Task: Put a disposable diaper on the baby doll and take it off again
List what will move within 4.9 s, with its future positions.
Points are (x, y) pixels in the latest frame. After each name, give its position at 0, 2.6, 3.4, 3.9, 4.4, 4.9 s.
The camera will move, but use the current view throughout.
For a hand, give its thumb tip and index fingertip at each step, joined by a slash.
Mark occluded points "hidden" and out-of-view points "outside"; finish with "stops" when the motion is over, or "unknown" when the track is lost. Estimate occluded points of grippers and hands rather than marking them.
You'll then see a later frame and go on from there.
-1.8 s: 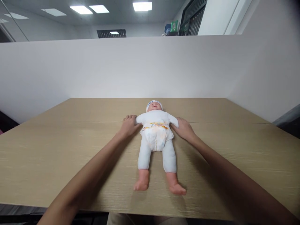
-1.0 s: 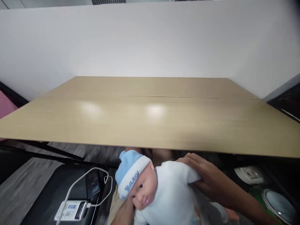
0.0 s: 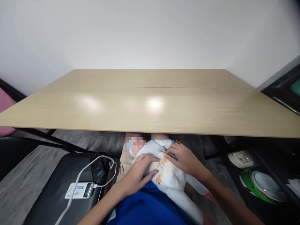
baby doll in white outfit: (157, 167) (151, 165) (151, 167) (151, 164) (152, 167) (149, 169)
white disposable diaper: (171, 174) (181, 150) (162, 140) (160, 139) (166, 141) (168, 137)
left hand: (155, 173)/(159, 162) (171, 179)/(177, 168) (178, 192)/(178, 176) (178, 177)/(178, 175) (180, 184)/(181, 178) (178, 196)/(177, 180)
right hand: (166, 155)/(168, 158) (184, 159)/(187, 157) (159, 145)/(157, 137) (159, 149)/(159, 139) (170, 147)/(168, 140) (155, 147)/(153, 143)

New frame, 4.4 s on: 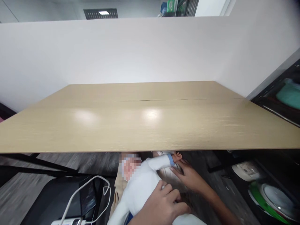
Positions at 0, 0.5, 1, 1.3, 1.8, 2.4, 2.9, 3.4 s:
baby doll in white outfit: (152, 195) (150, 199) (152, 219) (171, 190) (160, 145) (152, 111) (151, 96) (151, 96)
left hand: (187, 217)/(188, 208) outside/(183, 212) unknown
right hand: (171, 166)/(169, 157) (155, 167)/(153, 162) (164, 189)/(154, 174) (188, 157)/(180, 147) (184, 135)/(183, 130) (171, 109)/(171, 107) (167, 97)/(168, 95) (168, 98)/(170, 92)

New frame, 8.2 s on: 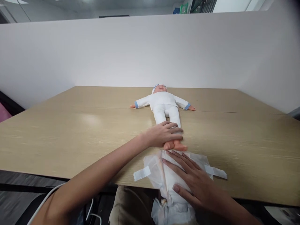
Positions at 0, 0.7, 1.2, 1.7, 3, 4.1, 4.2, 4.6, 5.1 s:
baby doll in white outfit: (165, 106) (160, 95) (157, 91) (161, 96) (161, 105) (160, 112) stops
white disposable diaper: (174, 191) (169, 150) (166, 138) (162, 124) (162, 123) (160, 107) (160, 111) (161, 117) (161, 119)
left hand: (172, 141)/(180, 140) (181, 98)/(182, 90) (177, 87)/(176, 81) (180, 105)/(179, 96) (144, 129)/(155, 125) (154, 96)/(154, 100) (153, 99)/(154, 103) (143, 105)/(147, 104) (177, 110)/(174, 106)
right hand: (173, 186)/(164, 161) (160, 138)/(155, 125) unknown

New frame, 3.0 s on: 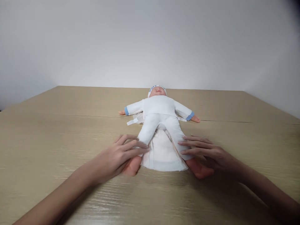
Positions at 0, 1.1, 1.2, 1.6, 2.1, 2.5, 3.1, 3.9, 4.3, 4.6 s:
baby doll in white outfit: (160, 116) (159, 126) stops
white disposable diaper: (162, 147) (158, 119) (158, 126) (161, 133) (160, 135) (161, 136) (161, 136) (158, 135) (157, 136) (159, 138)
left hand: (137, 157)/(152, 151) (150, 105)/(151, 108) (150, 109)/(151, 113) (136, 117)/(142, 115) (182, 127)/(177, 119) (182, 132)/(176, 118) (179, 135)/(176, 118) (135, 131)/(130, 130) (132, 120)/(124, 128) (154, 114)/(146, 124)

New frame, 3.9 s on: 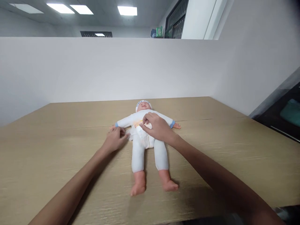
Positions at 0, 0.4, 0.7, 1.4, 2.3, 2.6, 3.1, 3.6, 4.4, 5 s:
white disposable diaper: (146, 135) (144, 137) (146, 137) (143, 138) (147, 137) (147, 137) (147, 139) (147, 139) (149, 140) (149, 140)
left hand: (129, 135)/(124, 135) (126, 126)/(120, 133) (141, 120)/(136, 128) (141, 136)/(141, 138) (145, 147)/(142, 149) (145, 148)/(142, 147) (144, 148)/(138, 141) (144, 143)/(142, 144) (129, 134)/(127, 129) (136, 128)/(128, 126)
right hand: (141, 124)/(144, 125) (132, 130)/(141, 124) (134, 127)/(140, 127) (145, 137)/(147, 137) (152, 152)/(151, 149) (151, 149)/(153, 146) (155, 144)/(158, 144) (154, 143)/(157, 147) (167, 133)/(167, 129) (163, 121)/(162, 120)

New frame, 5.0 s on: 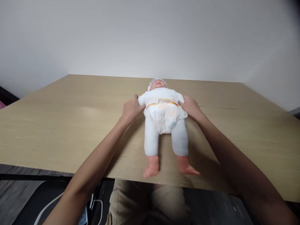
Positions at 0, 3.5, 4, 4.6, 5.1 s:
baby doll in white outfit: (162, 109) outside stops
white disposable diaper: (164, 117) hidden outside outside outside

